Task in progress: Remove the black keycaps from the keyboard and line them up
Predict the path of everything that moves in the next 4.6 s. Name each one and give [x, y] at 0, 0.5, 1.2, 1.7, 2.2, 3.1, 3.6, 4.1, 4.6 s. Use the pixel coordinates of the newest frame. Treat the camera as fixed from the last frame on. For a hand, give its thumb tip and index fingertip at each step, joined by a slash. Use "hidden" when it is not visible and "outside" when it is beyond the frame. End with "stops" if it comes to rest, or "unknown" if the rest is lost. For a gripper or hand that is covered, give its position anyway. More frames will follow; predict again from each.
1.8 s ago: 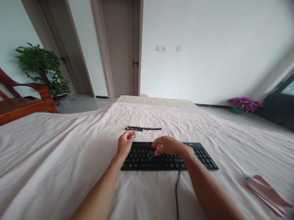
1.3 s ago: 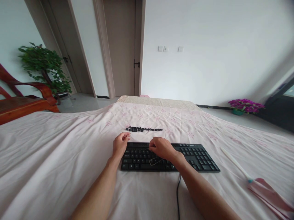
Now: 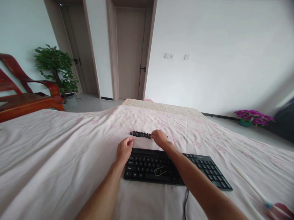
metal wire keycap puller: [160, 172] [160, 172] [173, 140] [160, 147] [162, 144] [159, 153] [162, 152] [161, 149] [161, 138]
black keycap: hidden hidden hidden hidden hidden hidden hidden [157, 150] [157, 139]
left hand: [133, 142]/[135, 139] [134, 142]/[135, 140] [138, 141]/[140, 138] [153, 155]/[158, 152] [155, 157]/[158, 157] [160, 159]/[159, 156] [158, 156]/[160, 151] [157, 153]/[154, 141] [142, 140]/[142, 136]
right hand: [153, 136]/[152, 137] [169, 165]/[163, 158] [172, 148]/[170, 150] [163, 147]/[160, 149] [162, 150]/[159, 151] [162, 151]/[160, 153] [169, 151]/[163, 151] [161, 149]/[159, 147] [160, 140]/[159, 141]

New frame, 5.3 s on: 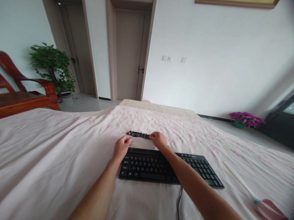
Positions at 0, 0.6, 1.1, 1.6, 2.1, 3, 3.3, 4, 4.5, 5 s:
metal wire keycap puller: [160, 138] [163, 139] [162, 153] [158, 154] [159, 147] [160, 152] [157, 147] hidden hidden [165, 144]
black keycap: hidden hidden hidden hidden hidden hidden [155, 148] [154, 137] stops
left hand: [131, 140]/[132, 138] [132, 140]/[132, 138] [151, 152]/[154, 151] [155, 158]/[156, 155] [156, 158]/[156, 157] [155, 154]/[157, 145] [153, 151]/[151, 139] [148, 147]/[148, 139] [147, 147]/[148, 141] [152, 151]/[155, 148]
right hand: [151, 137]/[151, 137] [160, 129]/[156, 136] [165, 147]/[163, 151] [157, 150]/[157, 155] [157, 148]/[156, 156] [166, 149]/[160, 150] [160, 148]/[155, 147] [157, 138]/[156, 138] [154, 137]/[154, 138] [166, 136]/[162, 141]

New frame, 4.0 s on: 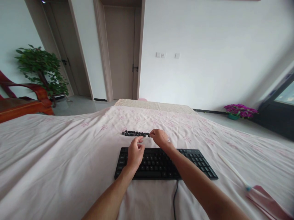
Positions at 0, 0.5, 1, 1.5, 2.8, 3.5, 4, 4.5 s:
metal wire keycap puller: hidden hidden [159, 141] [161, 150] [159, 154] [161, 152] [162, 155] [157, 147]
left hand: [143, 145]/[143, 138] [142, 145]/[143, 139] [147, 149]/[150, 145] [153, 156]/[156, 152] [159, 156]/[157, 155] [158, 155]/[158, 148] [157, 154]/[157, 151] [154, 150]/[148, 137]
right hand: [152, 135]/[151, 135] [150, 135]/[149, 135] [159, 133]/[156, 138] [159, 148]/[159, 151] [162, 150]/[159, 155] [166, 146]/[160, 152] [163, 153]/[159, 156] [157, 147]/[154, 146]

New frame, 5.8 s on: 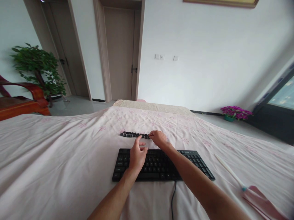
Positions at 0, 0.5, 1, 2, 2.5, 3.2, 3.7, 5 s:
metal wire keycap puller: hidden [161, 140] [165, 153] [161, 153] [159, 149] [158, 144] hidden hidden
black keycap: hidden hidden hidden hidden hidden [155, 146] [152, 137] [151, 137]
left hand: [146, 147]/[141, 136] [148, 148]/[145, 139] [154, 157]/[158, 151] [160, 157]/[158, 156] [161, 156]/[160, 154] [153, 149]/[149, 137] [150, 151]/[156, 151] [150, 151]/[156, 151]
right hand: [152, 137]/[150, 137] [158, 131]/[156, 136] [167, 145]/[165, 148] [161, 147]/[159, 155] [167, 150]/[162, 155] [157, 144]/[156, 145] [153, 136]/[153, 137] [154, 137]/[149, 137]

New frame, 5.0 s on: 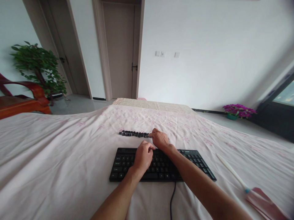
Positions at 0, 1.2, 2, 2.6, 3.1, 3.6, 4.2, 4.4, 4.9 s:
metal wire keycap puller: hidden [170, 142] [163, 154] [165, 154] [171, 147] [162, 148] [165, 146] stops
left hand: [149, 151]/[155, 150] [151, 151]/[156, 152] [160, 157]/[161, 155] [165, 155]/[164, 157] [161, 156]/[163, 146] [158, 145]/[153, 138] [158, 144]/[158, 141] [158, 145]/[158, 141] [160, 146]/[158, 144]
right hand: [153, 136]/[148, 136] [170, 139]/[167, 140] [162, 150]/[160, 154] [169, 150]/[166, 154] [175, 146]/[169, 148] [160, 151]/[158, 148] [161, 146]/[158, 143] [161, 147]/[159, 146] [163, 147]/[161, 148]

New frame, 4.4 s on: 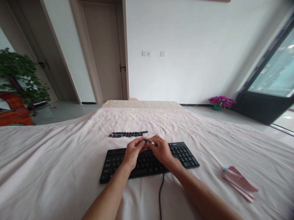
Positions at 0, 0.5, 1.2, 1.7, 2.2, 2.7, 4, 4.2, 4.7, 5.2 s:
metal wire keycap puller: [152, 142] [152, 141] hidden hidden hidden [156, 146] [156, 150] [156, 149] [159, 140] hidden
black keycap: [146, 141] [147, 144] [146, 134] stops
left hand: [145, 141]/[146, 138] [147, 142]/[146, 140] [140, 143]/[142, 143] [140, 144]/[142, 143] [140, 145]/[143, 144] [148, 152]/[151, 149] [157, 151]/[155, 151] [156, 151]/[155, 148] [149, 145]/[150, 140] [151, 146]/[153, 144]
right hand: [148, 143]/[146, 142] [150, 143]/[148, 144] [149, 134]/[148, 133] [147, 134]/[146, 133] unknown

